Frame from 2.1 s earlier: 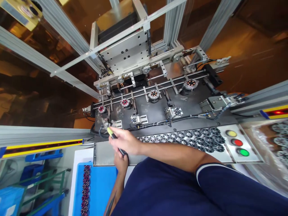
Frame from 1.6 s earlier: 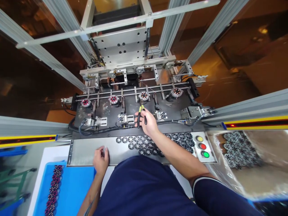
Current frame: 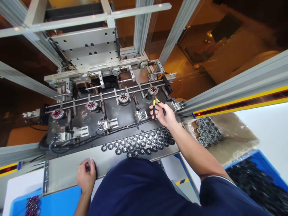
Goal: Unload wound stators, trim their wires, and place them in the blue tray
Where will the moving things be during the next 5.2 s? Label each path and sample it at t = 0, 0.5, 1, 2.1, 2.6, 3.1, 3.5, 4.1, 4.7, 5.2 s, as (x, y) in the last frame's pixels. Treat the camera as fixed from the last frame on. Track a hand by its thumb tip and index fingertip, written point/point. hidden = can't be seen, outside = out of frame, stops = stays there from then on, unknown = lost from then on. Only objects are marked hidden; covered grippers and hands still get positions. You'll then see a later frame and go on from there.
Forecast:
green and black wire cutters: (156, 104) (112, 164) (97, 163) stops
red wound stator: (57, 113) (57, 113) (57, 113) (63, 114) (59, 113) (56, 112) (61, 162) (74, 170) stops
red wound stator: (91, 106) (91, 106) (91, 106) (94, 105) (92, 105) (109, 150) (88, 164) (82, 167) stops
left hand: (92, 160)/(88, 158) (89, 161)/(92, 161) (92, 172)/(99, 173) (62, 119)/(64, 114) unknown
right hand: (158, 102)/(155, 101) (117, 179)/(106, 161) (101, 178)/(97, 163) (96, 110)/(92, 108) (91, 109)/(90, 108) (106, 160)/(108, 157) (88, 170)/(87, 168) (139, 98)/(135, 98) (157, 93)/(152, 91) (155, 94)/(152, 91)

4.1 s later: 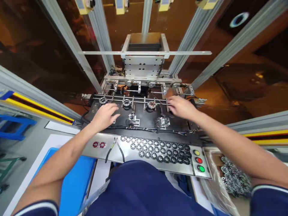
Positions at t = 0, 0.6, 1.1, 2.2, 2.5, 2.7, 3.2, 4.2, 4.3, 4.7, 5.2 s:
copper wound stator: (152, 105) (154, 105) (153, 106) (150, 102) (95, 141) (92, 153) stops
copper wound stator: (179, 108) (179, 108) (180, 109) (181, 107) (151, 119) (107, 150) (99, 151) stops
bare stator core: hidden hidden hidden hidden hidden hidden (143, 144) (113, 156) (111, 156) (113, 151) (118, 158)
left hand: (118, 116)/(119, 112) (152, 106)/(154, 104) (150, 109)/(152, 107) (147, 105)/(147, 105) (97, 141)/(99, 140) (94, 153)/(95, 153) (94, 159)/(92, 154) (106, 152)/(113, 143) (104, 152)/(110, 145) (111, 155)/(111, 146) (119, 164)/(121, 154)
right hand: (169, 107)/(165, 107) (183, 111)/(179, 108) (180, 111)/(178, 108) (183, 106)/(182, 109) (143, 132)/(139, 128) (108, 152)/(106, 153) (141, 150)/(138, 146) (111, 163)/(109, 155) (111, 162)/(108, 156) (114, 156)/(112, 152) (119, 160)/(121, 165)

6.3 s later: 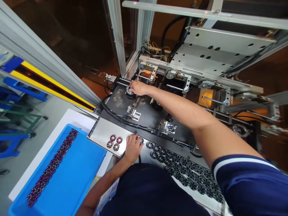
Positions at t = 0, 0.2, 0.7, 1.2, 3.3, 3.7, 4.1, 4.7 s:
bare stator core: (132, 96) (131, 89) stops
bare stator core: (140, 140) (140, 140) (135, 143) (163, 188) (161, 101) stops
bare stator core: (149, 145) (149, 145) (149, 145) hidden (144, 153) (138, 158) (160, 181) (174, 211)
left hand: (142, 142)/(142, 140) (142, 142)/(142, 140) (136, 146)/(135, 140) (164, 199)/(155, 173) (145, 156)/(145, 152) (143, 174)/(137, 159) (173, 210)/(161, 178) outside/(173, 201)

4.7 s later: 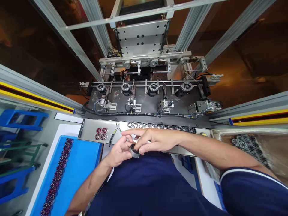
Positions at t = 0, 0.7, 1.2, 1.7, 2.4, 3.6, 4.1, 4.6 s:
bare stator core: (135, 150) (154, 87) (153, 89) (153, 88) stops
bare stator core: (131, 125) (131, 125) (131, 125) (129, 125) (126, 143) (186, 86) (185, 87) hidden
left hand: (131, 154)/(132, 143) (128, 129)/(130, 125) (131, 129)/(130, 126) (131, 126)/(130, 125) (126, 146)/(123, 136) unknown
right hand: (139, 151)/(141, 158) (157, 83)/(156, 87) (154, 86)/(155, 88) unknown

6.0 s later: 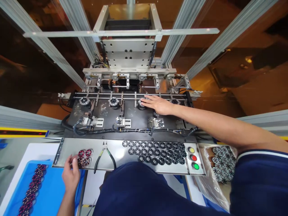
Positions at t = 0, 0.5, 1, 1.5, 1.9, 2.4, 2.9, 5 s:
left hand: (75, 159)/(71, 154) (76, 159)/(73, 154) (70, 164)/(67, 157) (84, 110)/(84, 101) (88, 113)/(88, 102) (70, 119)/(60, 109) (76, 153)/(71, 148) (80, 147)/(77, 145)
right hand: (156, 106)/(141, 104) (154, 106)/(141, 105) (125, 105)/(112, 103) (125, 105)/(113, 104) (121, 105)/(114, 104) (164, 141)/(162, 136) (186, 174)/(193, 163) unknown

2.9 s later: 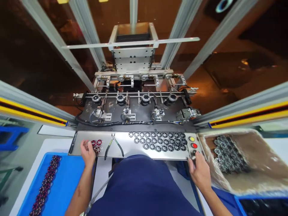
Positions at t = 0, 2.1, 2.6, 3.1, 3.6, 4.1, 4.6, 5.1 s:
left hand: (90, 141)/(84, 138) (91, 138)/(89, 137) (92, 139)/(89, 137) (88, 140)/(90, 140) (89, 141)/(89, 140) (89, 139)/(90, 140) (91, 139)/(88, 139) (91, 139)/(88, 139)

